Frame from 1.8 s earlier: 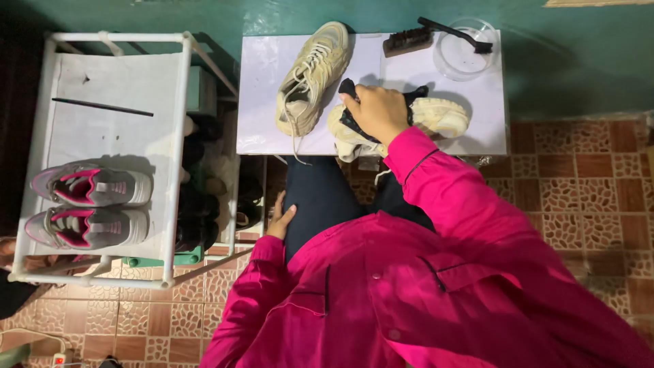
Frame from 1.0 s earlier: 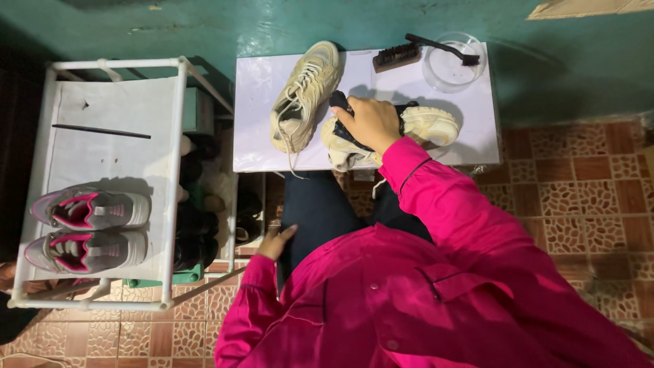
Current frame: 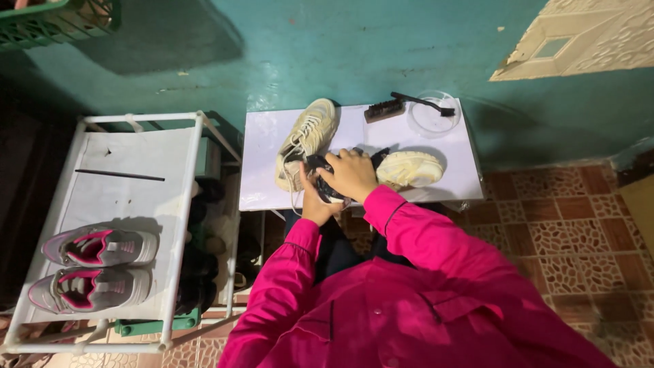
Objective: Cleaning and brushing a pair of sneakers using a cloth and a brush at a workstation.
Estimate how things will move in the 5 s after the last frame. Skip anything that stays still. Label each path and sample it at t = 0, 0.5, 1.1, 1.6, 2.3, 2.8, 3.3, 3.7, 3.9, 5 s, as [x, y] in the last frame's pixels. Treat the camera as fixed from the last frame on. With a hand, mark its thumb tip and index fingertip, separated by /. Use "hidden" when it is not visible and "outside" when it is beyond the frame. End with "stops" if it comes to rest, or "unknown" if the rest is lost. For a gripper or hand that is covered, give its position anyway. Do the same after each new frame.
cream sneaker: [383, 172] [374, 179] [378, 172] [374, 173] [381, 166] [390, 161] [386, 155] [388, 141] stops
black patterned cloth: [335, 174] [395, 142] [441, 128] [399, 162] [432, 147] [451, 156] [441, 146] [364, 143] [361, 149] [359, 156]
left hand: [346, 205]/[298, 162] [350, 204]/[305, 162] [350, 204]/[310, 162] [349, 204]/[311, 162] [350, 201]/[322, 162] [348, 182]/[321, 160] [341, 172]/[330, 151] [326, 217]/[319, 200] [333, 245]/[322, 224] [336, 239]/[325, 216]
right hand: [318, 170]/[329, 161] [395, 115]/[399, 132] [429, 133]/[439, 142] [387, 131]/[399, 149] [430, 132]/[427, 148] [474, 123]/[465, 126] [457, 117]/[451, 116] [334, 144]/[345, 144] [329, 147]/[344, 156] [337, 160]/[349, 165]

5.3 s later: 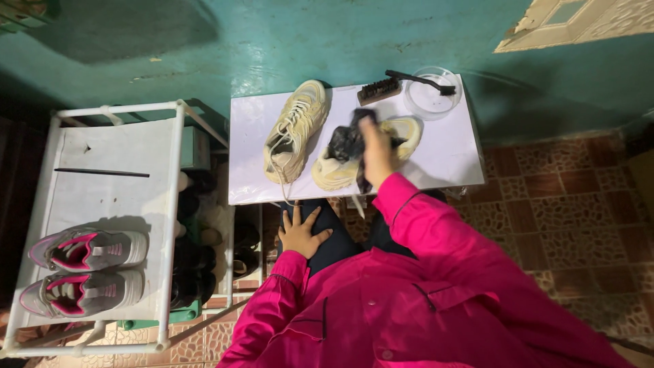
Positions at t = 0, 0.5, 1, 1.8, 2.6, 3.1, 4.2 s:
cream sneaker: [366, 153] [366, 153] [366, 153] [363, 170] [373, 169] [378, 165] [374, 163]
black patterned cloth: [354, 144] [379, 112] [366, 136] [385, 139] [408, 142] [414, 143] [349, 168]
left hand: [332, 233]/[319, 209] [334, 234]/[321, 209] [335, 239]/[330, 225] [344, 142]/[337, 126] [345, 143]/[341, 134] [346, 140]/[345, 135] [310, 172]/[309, 154]
right hand: [365, 119]/[357, 125] [346, 125]/[355, 121] [347, 119]/[352, 137] [366, 124]/[381, 135] [395, 119]/[406, 132] [392, 128]/[401, 136] [326, 175]/[345, 177]

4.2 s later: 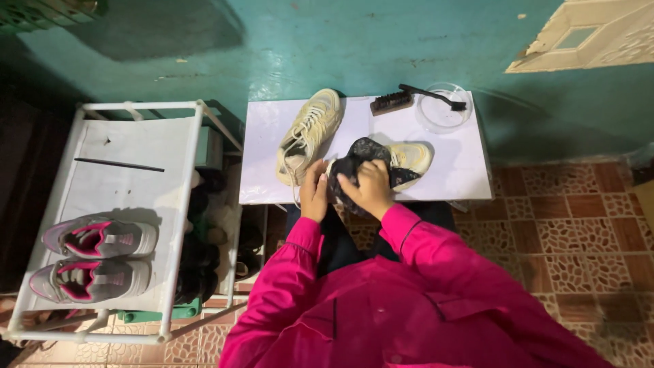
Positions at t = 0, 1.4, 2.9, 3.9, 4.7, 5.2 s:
black patterned cloth: [360, 172] [345, 171] [346, 167] [368, 165] [352, 167] [410, 231]
left hand: [322, 174]/[321, 157] [339, 179]/[328, 158] [361, 185]/[350, 172] [371, 169]/[362, 158] [345, 157]/[341, 162] [401, 240]/[417, 216]
right hand: [337, 177]/[354, 180] [412, 150]/[416, 139] [415, 154]/[421, 140] [427, 171]/[427, 167] [479, 188]/[473, 188] [396, 243]/[393, 209]

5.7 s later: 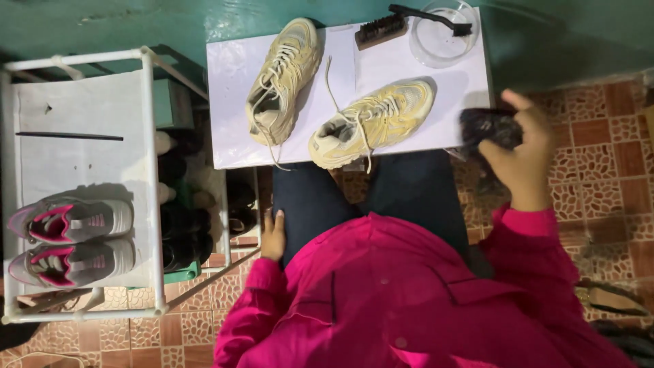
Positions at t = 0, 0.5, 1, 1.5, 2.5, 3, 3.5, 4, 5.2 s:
cream sneaker: [372, 123] [372, 123] [377, 121] [379, 121] [375, 122] [372, 123] [367, 127] [380, 116] [388, 113]
black patterned cloth: [488, 138] [416, 101] [416, 106] [424, 102] [407, 147] [416, 126] [403, 119] [357, 168] [365, 142]
left hand: [279, 212]/[269, 208] [321, 185]/[323, 179] [356, 128]/[350, 120] [354, 138]/[352, 134] [373, 154]/[342, 126] [360, 167]/[338, 128] [359, 174]/[330, 131] [357, 174]/[321, 136] [362, 167]/[326, 122]
right hand: [492, 139]/[500, 104] [401, 116]/[413, 101] [408, 107]/[421, 91] [417, 93]/[430, 82] [412, 144]/[394, 129] [422, 127]/[420, 103] [404, 116]/[407, 87] [353, 153]/[341, 152] [349, 141]/[347, 126]

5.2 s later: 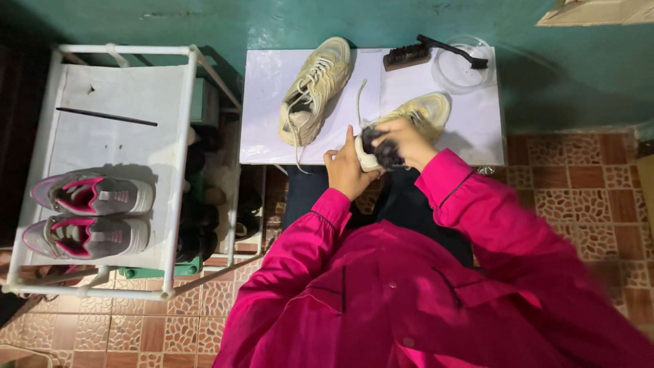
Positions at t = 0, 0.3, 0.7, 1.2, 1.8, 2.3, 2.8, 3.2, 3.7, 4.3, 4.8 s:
cream sneaker: [407, 125] [391, 138] [400, 125] [400, 124] [377, 124] [380, 113] [384, 116] [379, 115] stops
black patterned cloth: [383, 149] [409, 102] [383, 159] [454, 177] [461, 158] [402, 160] [444, 145] [406, 164] [402, 185] [402, 183] [402, 172]
left hand: [376, 174]/[348, 127] [379, 172]/[345, 128] [374, 171]/[348, 129] [380, 179]/[374, 150] [359, 160]/[343, 158] [393, 115]/[391, 97] [385, 141]/[383, 125] [378, 189]/[387, 157] [373, 185]/[386, 158] stops
right hand: [369, 146]/[367, 133] [411, 88]/[412, 80] [400, 166]/[381, 159] [461, 166]/[463, 155] [472, 149]/[479, 140] [389, 151]/[395, 128] [446, 144]/[461, 120] [397, 160]/[402, 136] [398, 181]/[395, 168] [400, 175]/[397, 162] [395, 162]/[392, 150]

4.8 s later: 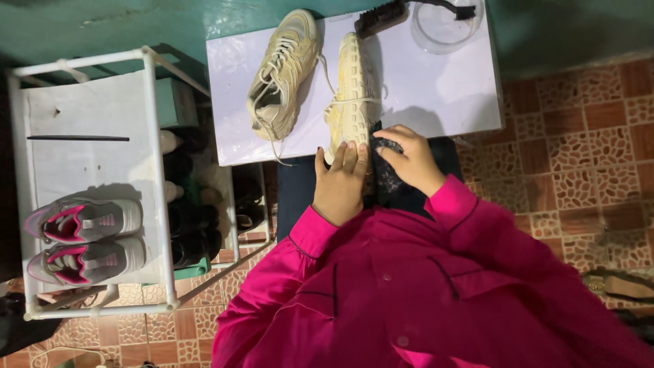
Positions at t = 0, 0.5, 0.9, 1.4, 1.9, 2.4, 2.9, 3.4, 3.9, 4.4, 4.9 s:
cream sneaker: [350, 104] [348, 107] [349, 106] [353, 106] [354, 105] [351, 105] [352, 105] [352, 104] [368, 99] [370, 102] [368, 109]
black patterned cloth: [387, 158] [387, 145] [385, 138] [387, 139] [386, 138] [387, 141] [387, 141] [388, 141] [393, 144] [410, 118] [401, 138]
left hand: [354, 179]/[364, 146] [354, 182]/[363, 145] [358, 188]/[365, 144] [354, 133]/[335, 90] [347, 130]/[343, 89] [335, 136]/[332, 118] [328, 124]/[323, 113] [329, 129]/[307, 106] [354, 139]/[335, 96] [389, 154]/[391, 129] [348, 138]/[345, 124]
right hand: [379, 148]/[372, 135] [379, 130]/[373, 117] [377, 127]/[370, 112] [382, 124]/[377, 110] [380, 125]/[378, 112] [382, 125]/[378, 112] [382, 128]/[380, 114] [383, 127]/[379, 114] [383, 126]/[385, 118] [394, 115]/[394, 108] [386, 130]/[389, 118]

